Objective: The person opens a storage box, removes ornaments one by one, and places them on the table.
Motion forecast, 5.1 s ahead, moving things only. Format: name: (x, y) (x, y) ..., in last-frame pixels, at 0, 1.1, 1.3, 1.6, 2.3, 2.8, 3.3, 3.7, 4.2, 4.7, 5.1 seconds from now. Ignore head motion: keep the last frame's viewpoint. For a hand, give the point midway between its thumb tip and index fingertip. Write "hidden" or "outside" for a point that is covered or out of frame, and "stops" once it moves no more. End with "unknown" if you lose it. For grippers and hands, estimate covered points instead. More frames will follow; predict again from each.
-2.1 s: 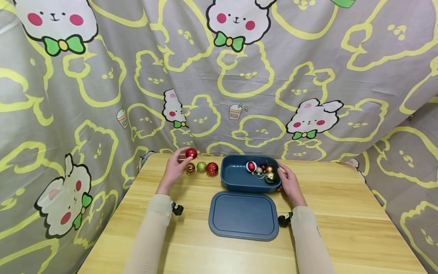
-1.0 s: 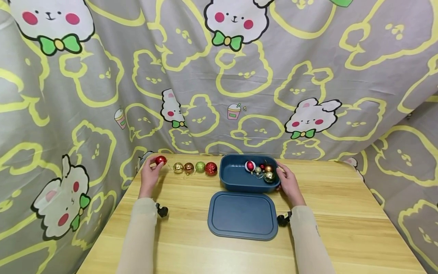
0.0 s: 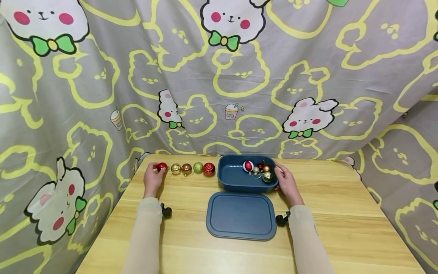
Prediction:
red and white striped ball ornament: (248, 166) (248, 166) (248, 166) (248, 166) (248, 166) (248, 166) (248, 166) (248, 166) (252, 172) stops
left hand: (159, 167) (160, 166) (161, 166) (161, 166) (174, 151) (207, 147) (235, 157) (249, 164) (252, 172) (255, 176) (255, 174)

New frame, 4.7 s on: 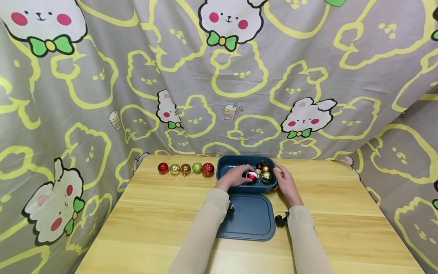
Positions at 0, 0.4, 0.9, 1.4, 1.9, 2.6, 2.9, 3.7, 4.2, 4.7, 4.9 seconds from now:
red and white striped ball ornament: (252, 177) (251, 174) (251, 168) (249, 163) (238, 159) (223, 157) (214, 158) (186, 161) (169, 165) (161, 171) (159, 173)
left hand: (254, 176) (254, 174) (253, 168) (251, 163) (239, 159) (224, 157) (214, 158) (186, 162) (169, 165) (159, 171) (157, 173)

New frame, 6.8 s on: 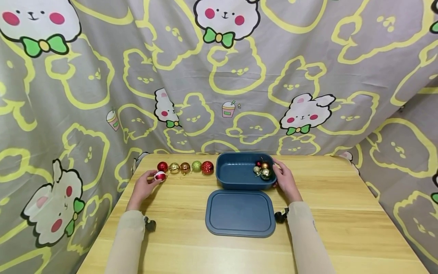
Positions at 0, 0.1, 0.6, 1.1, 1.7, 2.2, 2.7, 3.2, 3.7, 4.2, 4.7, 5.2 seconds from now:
left hand: (157, 176) (157, 177) (157, 176) (160, 165) (189, 158) (225, 159) (252, 165) (266, 170) (269, 175) (270, 177) (269, 173) (267, 168)

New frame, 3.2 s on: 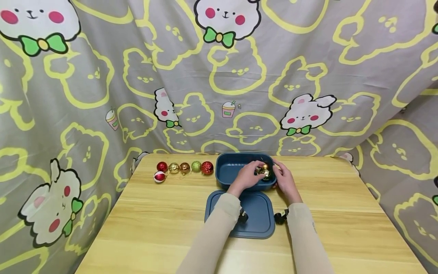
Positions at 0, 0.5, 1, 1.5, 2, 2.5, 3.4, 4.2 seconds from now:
large shiny gold ball ornament: (266, 175) (265, 177) (265, 178) (265, 174) (265, 170) (263, 165) (243, 158) (206, 157)
left hand: (266, 171) (269, 176) (270, 178) (269, 174) (267, 169) (264, 165) (244, 157) (204, 157)

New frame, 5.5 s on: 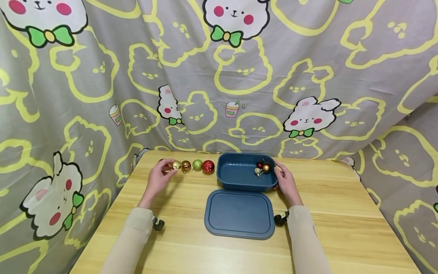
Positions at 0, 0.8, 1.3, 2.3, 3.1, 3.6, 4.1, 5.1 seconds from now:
large shiny gold ball ornament: (176, 165) (174, 169) (175, 170) (175, 172) (174, 173) stops
left hand: (175, 166) (173, 170) (174, 172) (173, 173) (173, 172) (173, 172) (172, 171) (226, 159)

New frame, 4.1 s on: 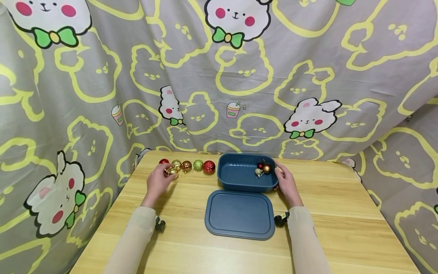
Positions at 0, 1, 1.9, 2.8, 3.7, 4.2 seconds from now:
left hand: (173, 171) (227, 160) (261, 172) (264, 181) (263, 176) (263, 171)

